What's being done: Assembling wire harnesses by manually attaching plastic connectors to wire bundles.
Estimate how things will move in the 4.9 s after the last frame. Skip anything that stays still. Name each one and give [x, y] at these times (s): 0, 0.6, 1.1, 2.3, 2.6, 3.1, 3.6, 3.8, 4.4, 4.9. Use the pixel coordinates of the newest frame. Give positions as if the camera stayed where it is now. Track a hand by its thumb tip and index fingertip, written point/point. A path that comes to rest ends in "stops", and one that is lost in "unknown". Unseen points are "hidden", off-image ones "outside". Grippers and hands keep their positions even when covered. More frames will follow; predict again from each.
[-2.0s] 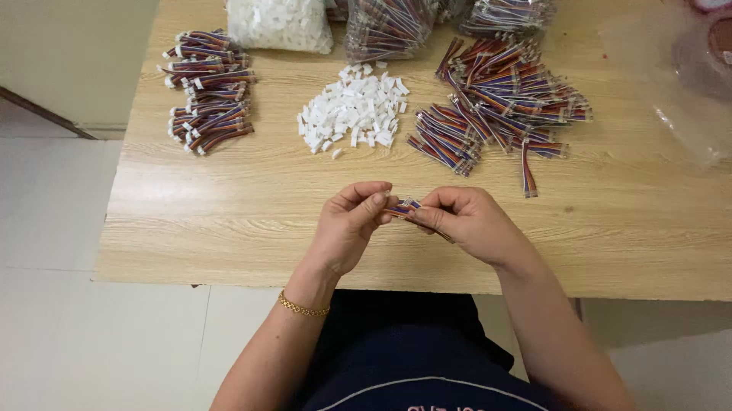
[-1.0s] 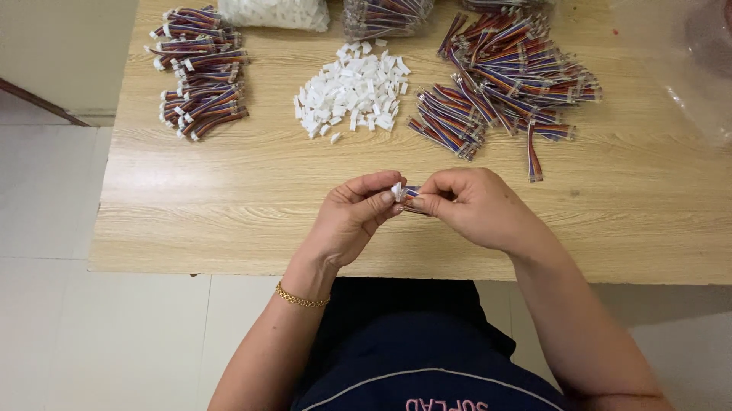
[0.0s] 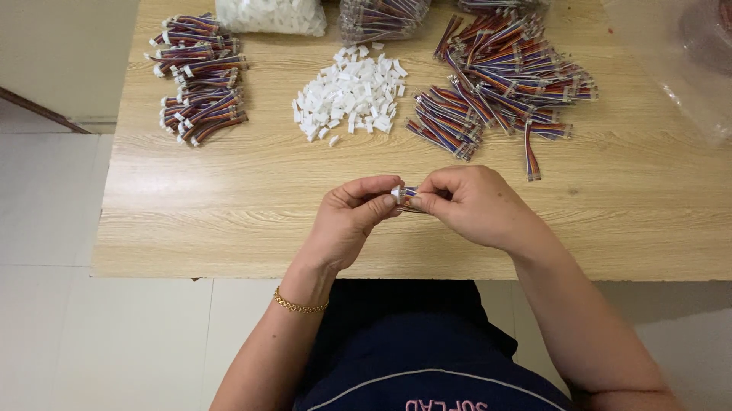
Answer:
multicolored wire bundle: [415, 193] [413, 192] [413, 192] [411, 191] [407, 189] [406, 189] [408, 185] stops
white plastic connector: [396, 194] [394, 193] [395, 192] [396, 190] [392, 188] [393, 189] [393, 183] stops
left hand: [395, 200]/[395, 181] [394, 200]/[394, 181] [394, 199]/[395, 181] [397, 196]/[398, 179] [392, 194]/[393, 177] [390, 187]/[392, 176] [394, 187]/[396, 176] [394, 184]/[388, 155] [394, 188]/[390, 163] [392, 183]/[389, 162]
right hand: [419, 201]/[420, 208] [419, 201]/[418, 207] [416, 199]/[421, 206] [417, 194]/[422, 203] [413, 192]/[419, 201] [414, 192]/[417, 197] [419, 193]/[411, 192] [418, 186]/[413, 189] [419, 179]/[419, 185] [413, 179]/[413, 189]

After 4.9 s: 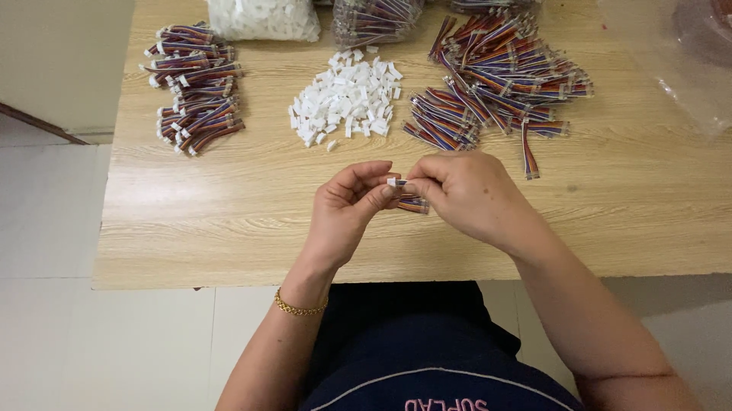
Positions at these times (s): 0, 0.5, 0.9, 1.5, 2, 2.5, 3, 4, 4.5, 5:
multicolored wire bundle: [405, 184] [402, 183] [405, 185] [402, 185] [399, 185] [400, 190] [407, 177] [407, 169] [408, 164] [417, 171]
white plastic connector: [391, 183] [391, 182] [394, 185] [392, 185] [390, 185] [391, 188] [378, 174] [378, 163] [380, 159] [390, 167]
left hand: [391, 187]/[388, 165] [389, 187]/[393, 174] [398, 190]/[399, 176] [395, 187]/[397, 175] [396, 189]/[398, 177] [397, 193]/[398, 184] [375, 174]/[378, 161] [375, 174]/[379, 172] [381, 172]/[382, 171] [375, 173]/[372, 157]
right hand: [413, 183]/[413, 192] [409, 182]/[418, 187] [412, 182]/[419, 187] [409, 185]/[411, 189] [409, 185]/[407, 189] [408, 188]/[411, 194] [421, 183]/[421, 195] [416, 176]/[419, 189] [405, 168]/[402, 159] [408, 176]/[409, 183]

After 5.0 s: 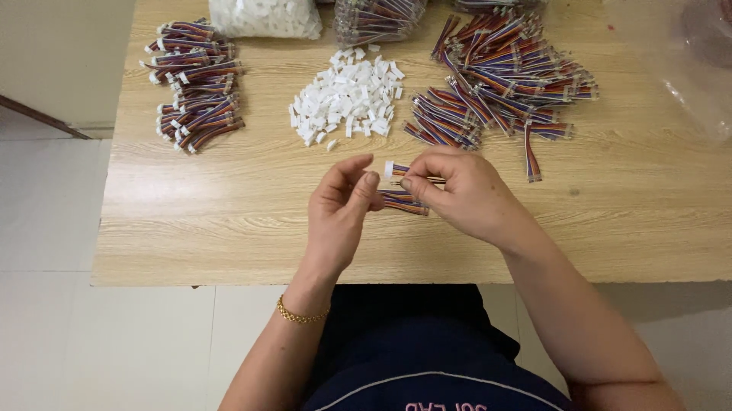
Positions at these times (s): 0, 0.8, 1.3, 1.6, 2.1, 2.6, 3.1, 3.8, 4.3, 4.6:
multicolored wire bundle: [416, 175] [400, 180] [402, 178] [403, 178] [407, 181] [410, 192] [425, 201] [447, 214] [427, 191] [416, 186]
white plastic connector: [389, 170] [379, 178] [381, 177] [384, 176] [388, 180] [390, 189] [401, 195] [423, 203] [406, 183] [396, 182]
left hand: [373, 175]/[371, 159] [372, 178]/[381, 170] [374, 177]/[382, 167] [377, 176]/[385, 166] [380, 179]/[390, 172] [383, 189]/[392, 179] [394, 198]/[402, 185] [417, 206]/[424, 192] [399, 188]/[404, 173] [390, 183]/[398, 172]
right hand: [407, 180]/[408, 187] [398, 186]/[405, 194] [398, 183]/[408, 193] [399, 185]/[410, 192] [404, 188]/[415, 198] [411, 197]/[420, 210] [431, 211]/[437, 224] [450, 229]/[457, 243] [429, 204]/[432, 216] [415, 193]/[421, 206]

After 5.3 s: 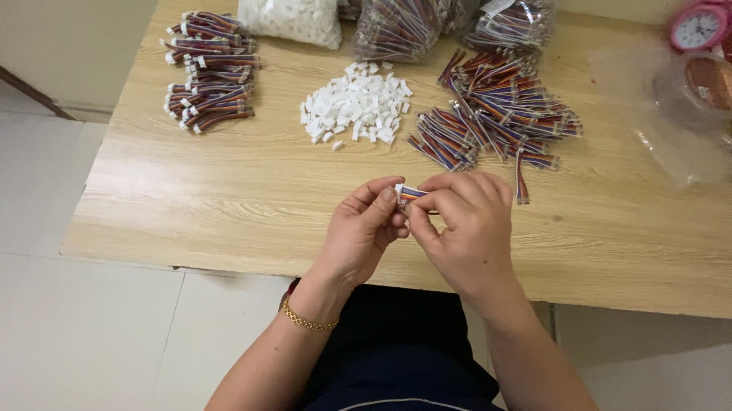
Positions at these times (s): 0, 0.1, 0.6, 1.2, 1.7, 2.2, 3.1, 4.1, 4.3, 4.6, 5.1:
multicolored wire bundle: [419, 195] [414, 200] [406, 206] [406, 204] [407, 203] [404, 202] [401, 206] [415, 204] [415, 204] hidden hidden
white plastic connector: [399, 191] [395, 195] [389, 202] [389, 202] [390, 202] [387, 203] [385, 206] [378, 203] hidden hidden hidden
multicolored wire bundle: [520, 178] [520, 178] [520, 178] [520, 178] [520, 178] [520, 178] [520, 178] [522, 173] [541, 189] [477, 199] [426, 199]
left hand: [393, 189]/[402, 180] [388, 194]/[397, 185] [379, 204]/[389, 194] [382, 201]/[387, 191] [388, 203]/[389, 193] [388, 203]/[389, 194] [386, 207]/[387, 197] [371, 193]/[373, 181] [399, 196]/[403, 177] [463, 202]/[469, 185] [425, 204]/[431, 207]
right hand: [415, 200]/[418, 213] [409, 205]/[415, 218] [406, 214]/[405, 227] [407, 210]/[409, 222] [404, 205]/[408, 216] [399, 208]/[407, 218] [397, 212]/[403, 220] [513, 190]/[526, 194] [545, 192]/[555, 184] [476, 196]/[470, 191] [451, 181]/[445, 167]

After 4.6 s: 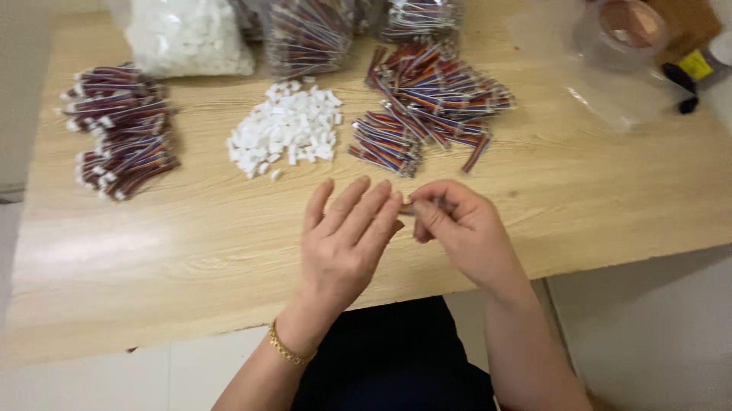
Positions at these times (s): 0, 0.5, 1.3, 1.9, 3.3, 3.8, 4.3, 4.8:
multicolored wire bundle: [419, 207] [364, 222] [365, 234] [369, 221] [356, 230] [360, 217] [353, 214] [352, 214]
left hand: [402, 215]/[402, 199] [367, 225]/[375, 225] [371, 231]/[378, 232] [361, 231]/[368, 234] [347, 232]/[352, 229] [366, 222]/[363, 213] [351, 211]/[352, 208] [351, 215]/[350, 210]
right hand: [418, 202]/[411, 198] [385, 197]/[377, 181] [371, 206]/[370, 202] [382, 207]/[381, 190] [362, 226]/[371, 223] [362, 214]/[363, 221] [349, 217]/[347, 222] [352, 218]/[351, 225]

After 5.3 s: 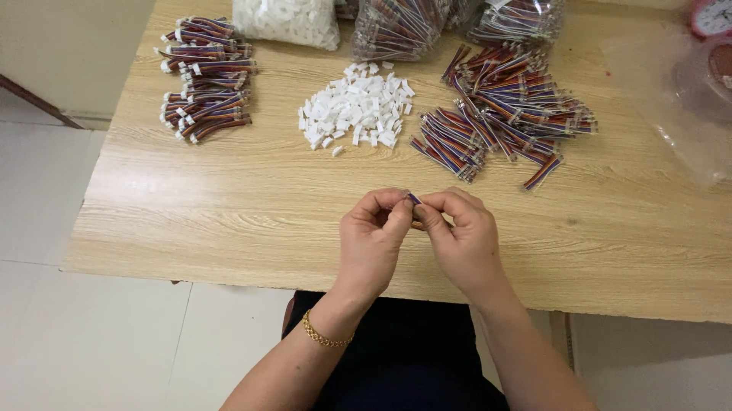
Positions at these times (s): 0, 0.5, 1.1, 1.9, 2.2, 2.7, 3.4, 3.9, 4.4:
multicolored wire bundle: [416, 203] [417, 207] [413, 213] [386, 204] [400, 191] [405, 197] [399, 218] stops
white plastic connector: [337, 151] [337, 151] [337, 151] [337, 151] [344, 161] [357, 180] [380, 214] stops
left hand: [410, 201]/[410, 201] [409, 197]/[412, 195] [406, 205]/[408, 205] [375, 197]/[379, 200] [348, 161]/[339, 151] [341, 159]/[337, 154] [374, 211]/[377, 203] [376, 219]/[383, 205] [373, 218]/[383, 204]
right hand: [417, 205]/[413, 209] [409, 207]/[405, 213] [409, 216]/[403, 213] [390, 206]/[383, 208] [401, 198]/[396, 201] [403, 199]/[400, 205] [402, 224]/[399, 229] stops

